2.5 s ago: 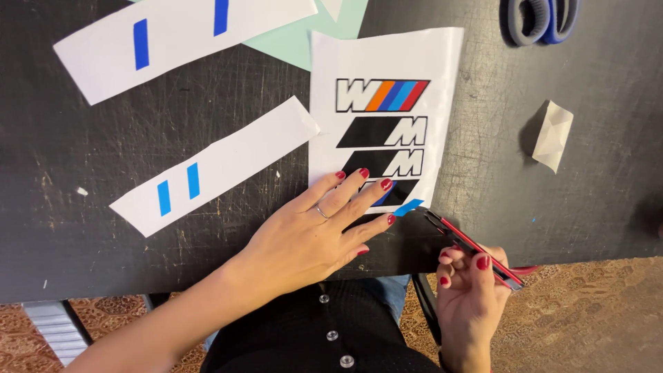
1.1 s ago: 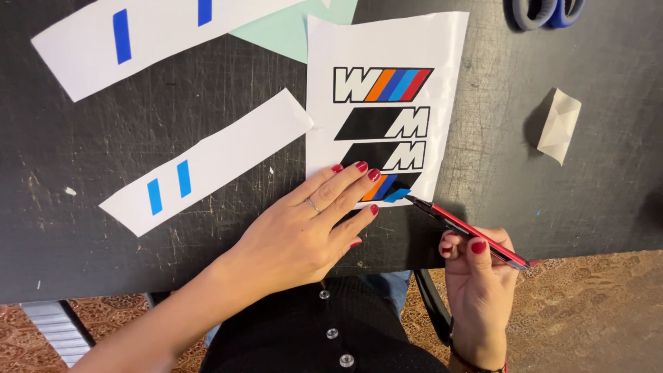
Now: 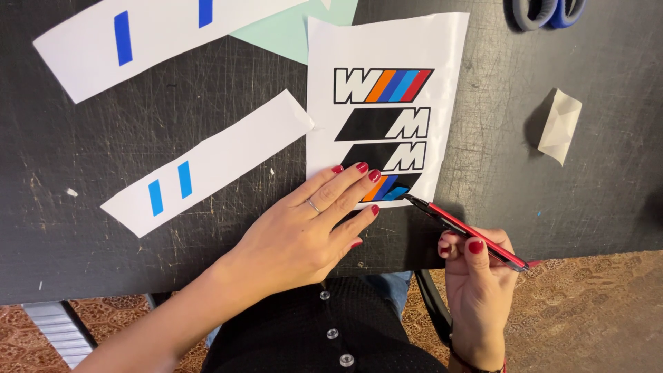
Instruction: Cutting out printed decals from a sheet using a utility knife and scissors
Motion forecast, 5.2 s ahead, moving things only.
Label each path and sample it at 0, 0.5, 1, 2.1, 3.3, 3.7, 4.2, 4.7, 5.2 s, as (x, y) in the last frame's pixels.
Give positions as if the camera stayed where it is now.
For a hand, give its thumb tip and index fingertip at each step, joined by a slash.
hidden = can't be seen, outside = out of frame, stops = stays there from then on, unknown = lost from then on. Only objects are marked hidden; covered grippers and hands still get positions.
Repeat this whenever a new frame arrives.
red utility knife: (469, 234) (469, 233) (468, 233) (470, 227) (531, 256) (471, 245) (412, 233) (421, 225) (431, 213)
left hand: (367, 235)/(372, 208) (366, 236)/(376, 204) (369, 241)/(385, 198) (374, 239)/(385, 195) (372, 229)/(377, 192) (367, 224)/(374, 195) stops
right hand: (474, 241)/(468, 237) (475, 241)/(468, 236) (474, 239)/(469, 236) (478, 233)/(472, 228) (544, 269)/(543, 253) (454, 274)/(442, 258) (395, 241)/(387, 245) (402, 233)/(394, 229) (411, 225)/(396, 219)

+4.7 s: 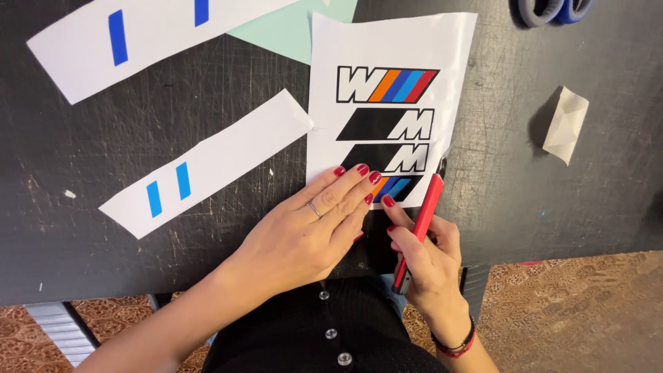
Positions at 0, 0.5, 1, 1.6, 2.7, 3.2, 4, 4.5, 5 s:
red utility knife: (421, 227) (430, 215) (433, 214) (443, 207) (521, 240) (526, 237) (562, 174) outside outside
white sheet with M logo decals: (385, 110) (385, 109) (385, 111) (385, 111) (360, 137) stops
left hand: (364, 224)/(371, 197) (365, 224)/(369, 196) (364, 224)/(368, 199) (362, 224)/(369, 200) (315, 251)/(332, 233) outside (199, 217)/(228, 176) outside outside
right hand: (401, 235)/(393, 232) (410, 227)/(395, 221) (405, 223)/(397, 214) (413, 211)/(409, 197) (502, 267)/(480, 248) (507, 259)/(512, 248) (555, 201)/(563, 155) outside outside

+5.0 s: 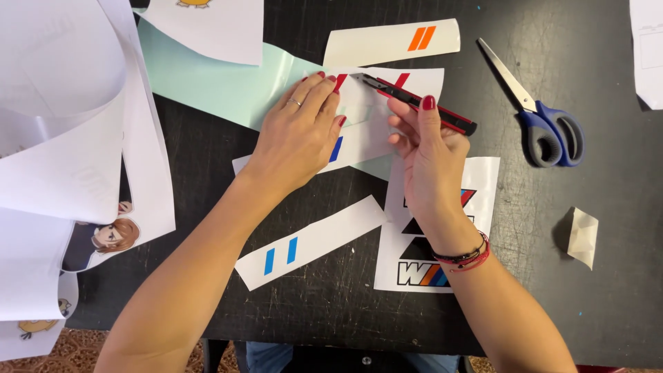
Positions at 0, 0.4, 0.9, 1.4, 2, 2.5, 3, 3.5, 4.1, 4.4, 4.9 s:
red utility knife: (418, 104) (413, 106) (407, 106) (417, 101) (597, 308) (520, 316) (515, 317) stops
white sheet with M logo decals: (416, 228) (416, 228) (416, 228) (416, 228) (416, 228) (437, 217) stops
red vinyl stripe: (340, 82) (340, 82) (340, 82) (345, 67) (532, 273) (462, 279) (454, 278) stops
backing strip with red stripes: (373, 89) (373, 90) (376, 86) (380, 73) hidden hidden hidden hidden hidden hidden hidden
left hand: (345, 114)/(336, 93) (344, 113)/(337, 93) (334, 112)/(338, 83) (332, 113)/(345, 77) (387, 240)/(398, 225) (431, 299)/(438, 290) (426, 294)/(436, 282) (423, 289)/(435, 281) stops
right hand: (426, 97)/(403, 108) (419, 98)/(394, 110) (412, 102)/(393, 110) (425, 102)/(414, 111) (619, 313)/(612, 312) (537, 326)/(517, 325) (530, 323)/(512, 327) stops

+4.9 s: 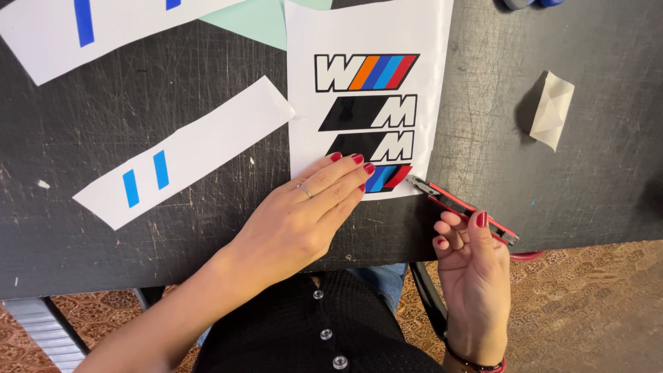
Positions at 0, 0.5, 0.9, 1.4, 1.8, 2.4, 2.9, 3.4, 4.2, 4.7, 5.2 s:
red utility knife: (464, 210) (463, 212) (463, 212) (462, 212) (462, 212) (463, 212) (462, 211) (535, 254) (437, 207) (443, 205) (447, 200)
left hand: (353, 198)/(363, 188) (353, 198)/(363, 187) (353, 198)/(363, 187) (355, 198)/(362, 189) (369, 214)/(376, 182) (377, 228)/(380, 182) (376, 227)/(381, 180) (376, 221)/(375, 183) (373, 215)/(374, 191) stops
right hand: (481, 215)/(462, 221) (479, 216)/(464, 224) (479, 215)/(463, 223) (479, 216)/(463, 221) (479, 216)/(462, 222) (478, 215)/(459, 220) (478, 215)/(459, 220) (526, 281)/(514, 263) (402, 224)/(400, 221) (413, 210)/(399, 212) (423, 203)/(403, 205)

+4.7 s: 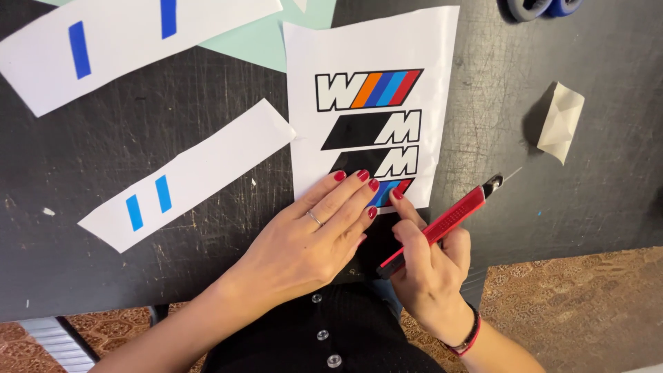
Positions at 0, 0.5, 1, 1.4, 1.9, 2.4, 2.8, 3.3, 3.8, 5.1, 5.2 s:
red utility knife: (443, 225) (448, 219) (449, 210) (496, 223) (494, 244) (484, 254) (485, 230) (484, 190) (573, 243) outside outside
white sheet with M logo decals: (368, 113) (368, 114) (368, 114) (369, 113) (368, 132) (368, 132) (405, 138) (392, 212) (377, 179) stops
left hand: (370, 233)/(373, 209) (371, 232)/(374, 208) (371, 232)/(373, 211) (370, 230)/(373, 214) (263, 256)/(278, 252) (309, 251)/(311, 249) (379, 279)/(381, 234) (350, 255)/(364, 235) (335, 268)/(330, 231) outside outside
right hand: (413, 230)/(399, 230) (423, 222)/(404, 223) (430, 219)/(408, 218) (446, 227)/(443, 221) (438, 253)/(440, 249) (448, 276)/(442, 264) (454, 239)/(446, 232) (450, 212)/(459, 234) (565, 270)/(533, 250) outside outside

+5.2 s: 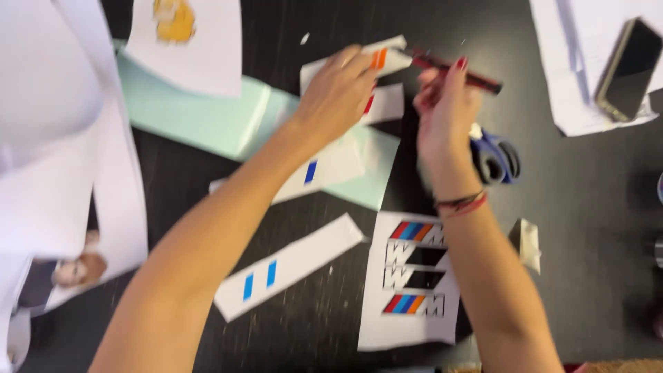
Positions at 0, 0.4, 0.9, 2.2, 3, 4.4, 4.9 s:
red utility knife: (453, 72) (440, 73) (437, 76) (438, 72) (438, 70) (436, 64) (495, 189)
orange vinyl stripe: (381, 58) (381, 58) (381, 58) (380, 50) (375, 55) (373, 46) (439, 163)
left hand: (369, 83)/(370, 82) (368, 88)/(368, 78) (368, 87)/(369, 76) (358, 83)/(377, 58) (359, 91)/(372, 78) (365, 92)/(374, 51) unknown
right hand: (460, 63)/(434, 72) (453, 66)/(421, 80) (447, 67)/(416, 82) (440, 64)/(407, 75) (442, 60)/(413, 76) (444, 57)/(420, 75) (582, 120)/(572, 118)

